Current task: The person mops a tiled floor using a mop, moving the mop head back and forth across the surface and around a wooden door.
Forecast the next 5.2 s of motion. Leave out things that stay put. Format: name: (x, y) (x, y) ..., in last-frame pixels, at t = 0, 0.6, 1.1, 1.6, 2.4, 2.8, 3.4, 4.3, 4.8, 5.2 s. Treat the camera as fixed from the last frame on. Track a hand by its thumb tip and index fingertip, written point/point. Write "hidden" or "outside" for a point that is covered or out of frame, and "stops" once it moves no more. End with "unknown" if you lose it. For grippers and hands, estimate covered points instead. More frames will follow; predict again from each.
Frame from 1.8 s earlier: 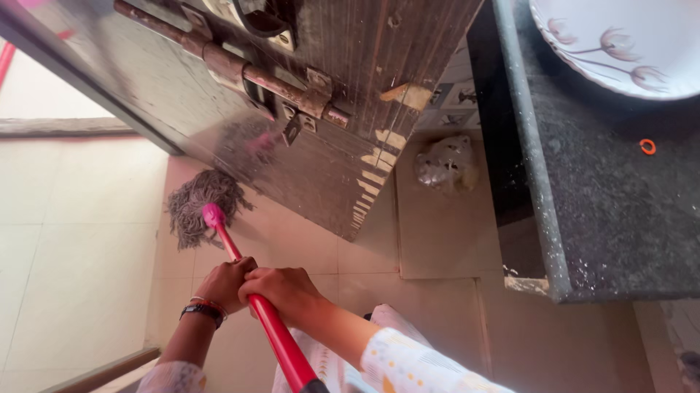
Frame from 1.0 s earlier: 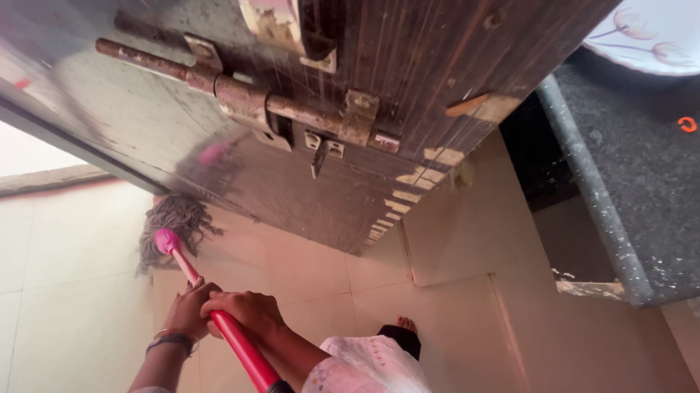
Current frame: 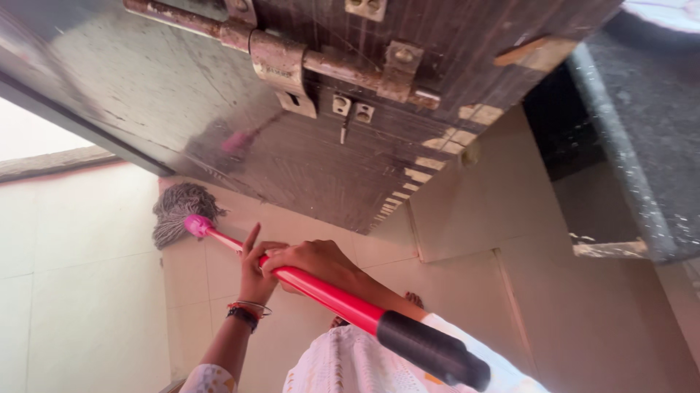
string mop with red handle: (230, 242) (256, 236) (257, 229) (257, 241) (240, 235) (253, 242) (248, 251) (254, 273) (239, 240) (251, 237)
left hand: (282, 260)/(282, 248) (302, 276)/(297, 274) (295, 268)/(294, 263) (290, 295)/(292, 284) (273, 282)/(276, 277) (291, 291)/(288, 286) (284, 302)/(281, 292) (301, 301)/(300, 289) (285, 263)/(291, 249) (300, 277)/(305, 260)
right hand: (288, 286)/(269, 275) (289, 301)/(278, 297) (277, 284)/(280, 281) (291, 306)/(283, 293) (273, 292)/(267, 279) (292, 305)/(282, 292) (283, 322)/(274, 302) (298, 332)/(287, 316) (273, 278)/(267, 264) (295, 303)/(285, 288)

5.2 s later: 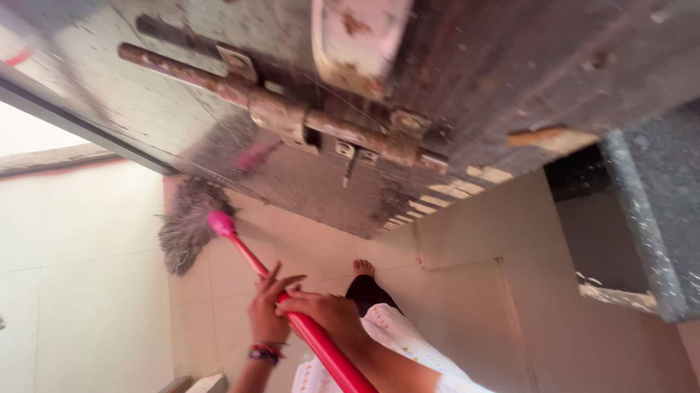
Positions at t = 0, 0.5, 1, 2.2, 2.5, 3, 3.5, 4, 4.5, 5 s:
string mop with red handle: (249, 255) (219, 228) (236, 243) (237, 295) (262, 308) (261, 308) (272, 314) (265, 322) (242, 335) (278, 355)
left hand: (299, 294)/(304, 278) (260, 264)/(261, 246) (264, 276)/(270, 255) (283, 319)/(277, 314) (294, 330)/(292, 323) (291, 322)/(289, 313) (307, 316)/(303, 307) (317, 320)/(317, 318) (285, 330)/(281, 319) (329, 364)/(325, 362)
right hand: (292, 325)/(282, 310) (259, 272)/(246, 260) (255, 293)/(265, 304) (288, 351)/(277, 337) (309, 365)/(294, 352) (312, 361)/(301, 347) (321, 341)/(315, 336) (334, 346)/(326, 342) (287, 357)/(280, 348) (346, 392)/(337, 388)

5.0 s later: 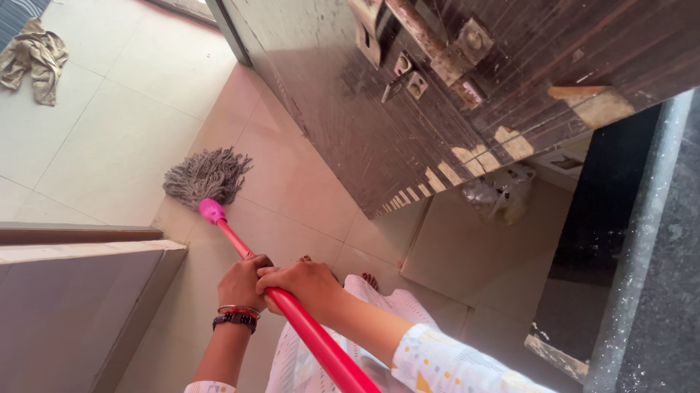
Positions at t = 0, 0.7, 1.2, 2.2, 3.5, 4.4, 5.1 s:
string mop with red handle: (236, 241) (239, 243) (214, 244) (202, 257) (216, 253) (223, 284) (285, 348)
left hand: (271, 280)/(269, 276) (283, 271)/(285, 263) (255, 261)/(257, 255) (251, 291)/(246, 285) (249, 275)/(253, 269) (258, 313)/(259, 299) (313, 365)/(313, 364)
right hand: (270, 301)/(265, 293) (291, 287)/(285, 278) (255, 280)/(247, 270) (254, 310)/(242, 301) (256, 301)/(243, 294) (260, 352)/(252, 333) outside

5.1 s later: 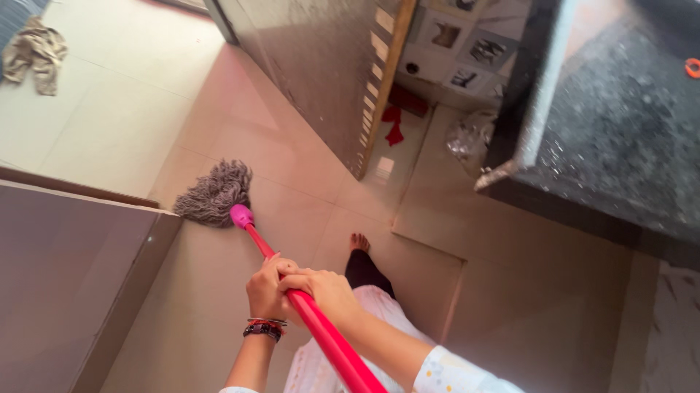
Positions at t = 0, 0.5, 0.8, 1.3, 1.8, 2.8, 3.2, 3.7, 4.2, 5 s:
string mop with red handle: (262, 245) (235, 236) (252, 252) (222, 237) (269, 246) (269, 235) (256, 220) (276, 233) (266, 226) (273, 206)
left hand: (293, 269)/(294, 271) (266, 275)/(271, 265) (277, 290)/(275, 285) (243, 278)/(236, 250) (300, 276)/(313, 268) (288, 278)/(286, 274) (289, 258)/(282, 250) (293, 277)/(288, 275) (293, 272)/(283, 263) (304, 246)/(310, 229)
right hand: (284, 303)/(281, 293) (261, 297)/(254, 282) (266, 327)/(264, 315) (237, 301)/(233, 289) (303, 311)/(301, 285) (271, 303)/(288, 297) (284, 273)/(297, 265) (285, 304)/(293, 298) (293, 300)/(295, 287) (315, 259)/(308, 254)

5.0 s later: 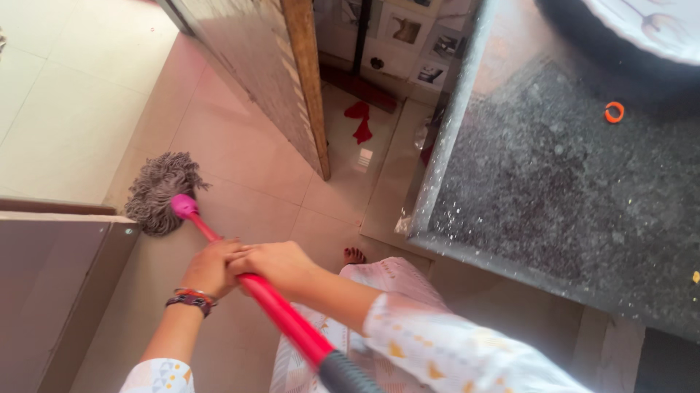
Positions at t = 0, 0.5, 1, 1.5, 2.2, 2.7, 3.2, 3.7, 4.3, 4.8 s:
string mop with red handle: (205, 229) (194, 254) (217, 295) (194, 277) (203, 268) (191, 274) (180, 272) (191, 284) (196, 269) (205, 227)
left hand: (247, 265)/(254, 246) (216, 287)/(218, 255) (246, 340)/(239, 321) (224, 322)/(220, 291) (239, 289)/(242, 270) (221, 303)/(218, 293) (217, 292)/(215, 283) (229, 311)/(225, 295) (221, 287)/(220, 276) (238, 251)/(237, 241)
right hand: (245, 289)/(238, 284) (214, 312)/(210, 300) (239, 371)/(231, 360) (220, 345)/(208, 344) (227, 318)/(221, 308) (215, 346)/(204, 341) (185, 356)/(181, 347) (220, 356)/(210, 357) (199, 326)/(187, 324) (237, 279)/(218, 267)

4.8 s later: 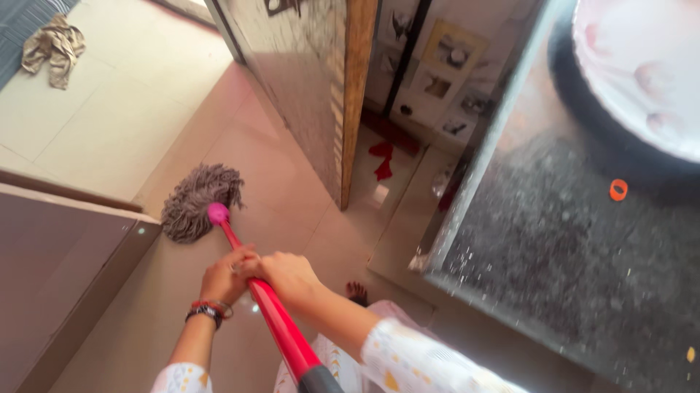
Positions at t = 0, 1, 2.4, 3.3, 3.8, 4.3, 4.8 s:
string mop with red handle: (232, 237) (274, 229) (262, 251) (224, 293) (191, 241) (205, 298) (197, 277)
left hand: (255, 265)/(255, 255) (280, 254)/(289, 242) (273, 305)/(270, 298) (250, 326)/(247, 322) (213, 281)/(221, 260) (218, 343)/(222, 330) (209, 327)/(218, 303)
right hand: (253, 290)/(239, 276) (284, 267)/(278, 261) (270, 332)/(262, 329) (239, 370)/(229, 356) (199, 294)/(190, 283) (205, 379)/(192, 372) (192, 363)/(181, 355)

